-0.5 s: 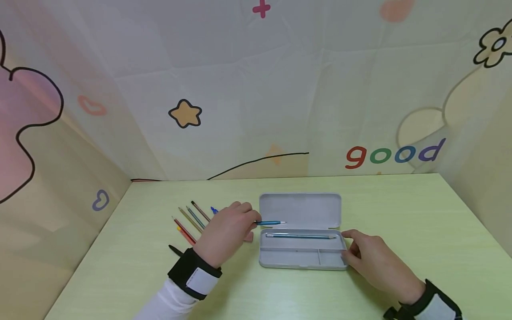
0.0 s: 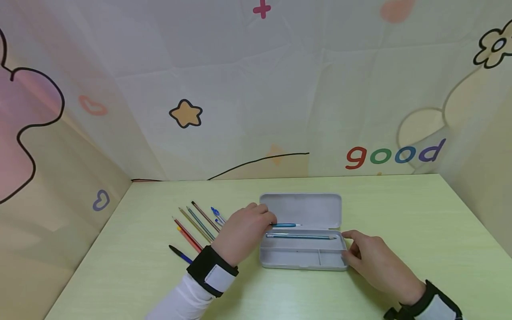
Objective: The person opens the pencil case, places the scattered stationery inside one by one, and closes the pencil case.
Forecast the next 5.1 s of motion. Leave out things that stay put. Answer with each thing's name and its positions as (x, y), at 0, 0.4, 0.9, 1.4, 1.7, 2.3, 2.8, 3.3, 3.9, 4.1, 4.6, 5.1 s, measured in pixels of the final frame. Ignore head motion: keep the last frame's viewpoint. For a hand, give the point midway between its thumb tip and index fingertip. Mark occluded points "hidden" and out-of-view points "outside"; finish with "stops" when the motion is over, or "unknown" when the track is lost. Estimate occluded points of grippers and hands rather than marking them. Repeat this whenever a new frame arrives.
teal mechanical pencil: (274, 225) (286, 228) (297, 233) (304, 238) (305, 240) (305, 240) (301, 238) stops
left hand: (273, 222) (285, 224) (295, 231) (303, 234) (304, 235) (304, 232) (303, 230) (301, 230) (289, 230) (283, 229) (264, 230) (242, 234)

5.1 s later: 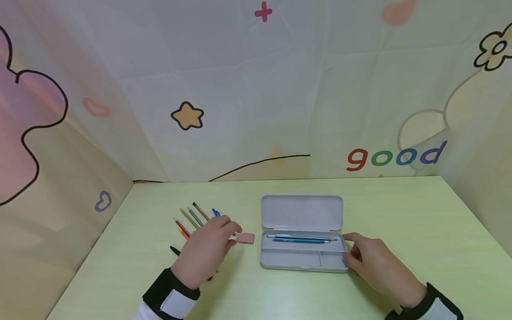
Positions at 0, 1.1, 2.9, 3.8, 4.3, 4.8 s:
blue and black pen: (177, 252) (177, 252) (192, 259) (205, 248) (216, 240) (225, 239)
left hand: (243, 235) (198, 246) (196, 251) (206, 244) (215, 239) (225, 234)

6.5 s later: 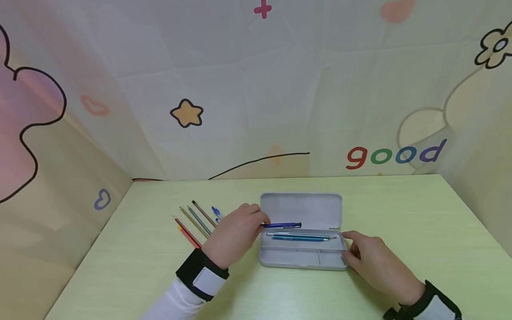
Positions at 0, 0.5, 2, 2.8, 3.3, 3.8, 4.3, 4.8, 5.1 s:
blue and black pen: (271, 226) (284, 228) (307, 240) stops
left hand: (268, 223) (280, 224) (303, 236) (302, 234) (301, 234) (296, 232) (280, 230) (259, 230) (243, 230)

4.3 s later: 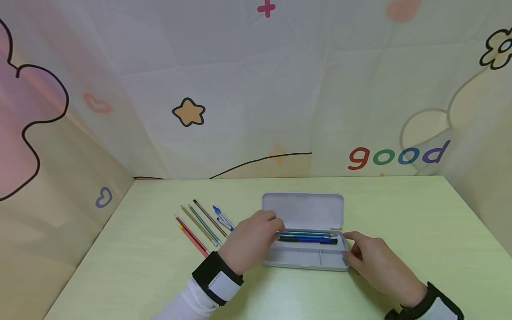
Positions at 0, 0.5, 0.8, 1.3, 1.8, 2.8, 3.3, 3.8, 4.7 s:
left hand: (281, 230) (260, 230) (244, 230) (220, 228) (204, 230) (201, 238) (201, 240) (200, 239) (206, 236)

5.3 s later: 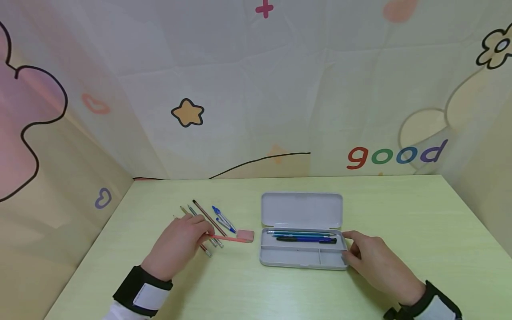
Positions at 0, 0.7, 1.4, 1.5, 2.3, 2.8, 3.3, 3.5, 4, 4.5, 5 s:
orange pen with yellow end: (218, 237) (237, 231) (259, 226) (262, 226) (288, 229) (298, 233) (303, 238) (304, 241) stops
left hand: (217, 232) (234, 228) (256, 228) (258, 226) (276, 226) (288, 229) (295, 234) stops

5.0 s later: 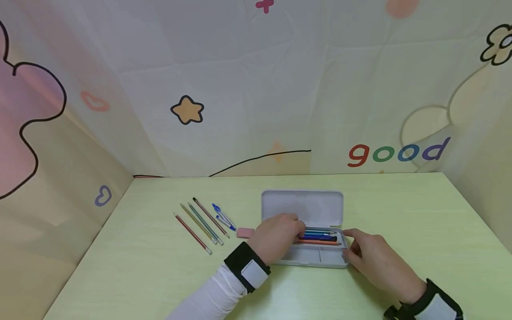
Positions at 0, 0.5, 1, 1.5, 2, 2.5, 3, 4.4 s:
left hand: (298, 232) (292, 231) (276, 228) (252, 226) (225, 222) (207, 221) (200, 225) (199, 231)

